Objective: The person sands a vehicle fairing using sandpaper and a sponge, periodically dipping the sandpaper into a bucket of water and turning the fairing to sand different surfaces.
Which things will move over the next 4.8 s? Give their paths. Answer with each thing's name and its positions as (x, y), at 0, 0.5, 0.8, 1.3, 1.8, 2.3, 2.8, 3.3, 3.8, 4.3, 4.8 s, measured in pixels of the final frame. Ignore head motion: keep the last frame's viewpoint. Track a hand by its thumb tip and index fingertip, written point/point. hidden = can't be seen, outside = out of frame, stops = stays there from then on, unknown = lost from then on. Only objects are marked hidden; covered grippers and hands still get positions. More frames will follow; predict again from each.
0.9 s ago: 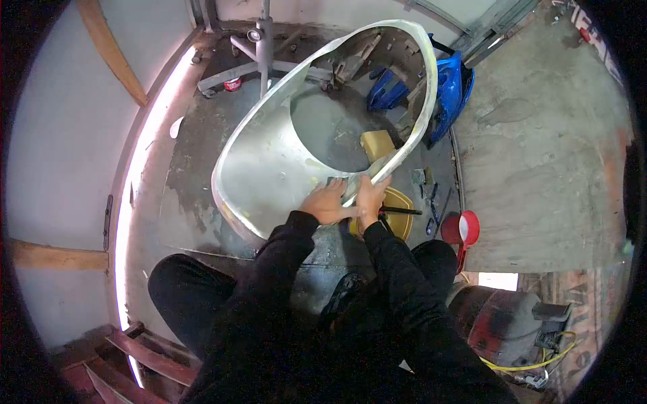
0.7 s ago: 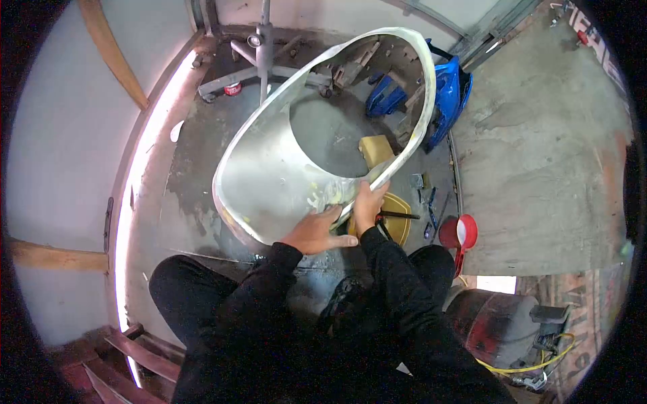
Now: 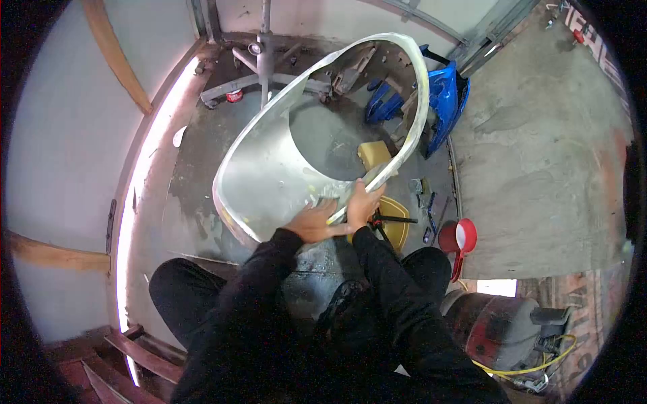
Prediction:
small gray sandpaper piece: (326, 202) (326, 196) (326, 192) (334, 206) (317, 204) (334, 197) (318, 212) (329, 198) (345, 188) (365, 190) (387, 196)
left hand: (351, 230)/(333, 200) (353, 215)/(350, 201) (349, 211)/(334, 191) (347, 214)/(341, 204) (333, 222)/(330, 215) (346, 209)/(342, 201) (315, 218)/(316, 207) (318, 195)/(321, 174) (342, 175)/(336, 170) (363, 173)/(356, 174) (383, 181)/(388, 189)
right hand: (358, 180)/(383, 181) (359, 180)/(385, 182) (358, 179)/(383, 181) (360, 180)/(383, 182) (357, 179)/(383, 182) (360, 181)/(383, 182) (360, 183)/(390, 176) (338, 192)/(337, 179) (356, 178)/(355, 173) (375, 169)/(371, 169) (392, 210)/(391, 191)

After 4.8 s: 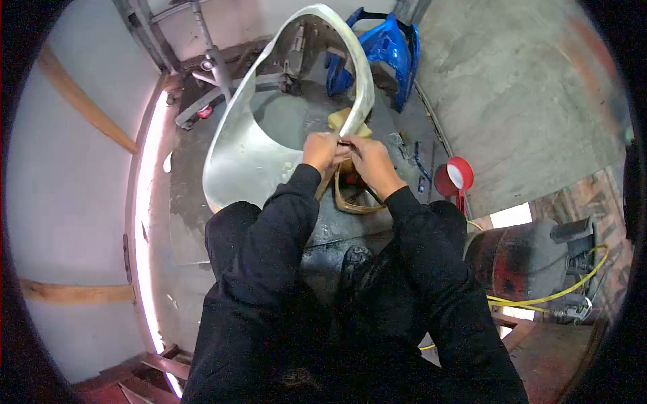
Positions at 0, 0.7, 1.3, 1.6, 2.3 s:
silver-white vehicle fairing: (261, 144) (277, 147) (277, 148) (274, 149) (259, 153)
left hand: (336, 133)/(345, 139) (342, 194)/(336, 183) (339, 186)/(338, 181) (336, 184)/(326, 176) (310, 200)/(288, 172)
right hand: (351, 155)/(344, 138) (347, 187)/(349, 187) (338, 190)/(339, 189) (351, 159)/(350, 155) (322, 164)/(325, 162)

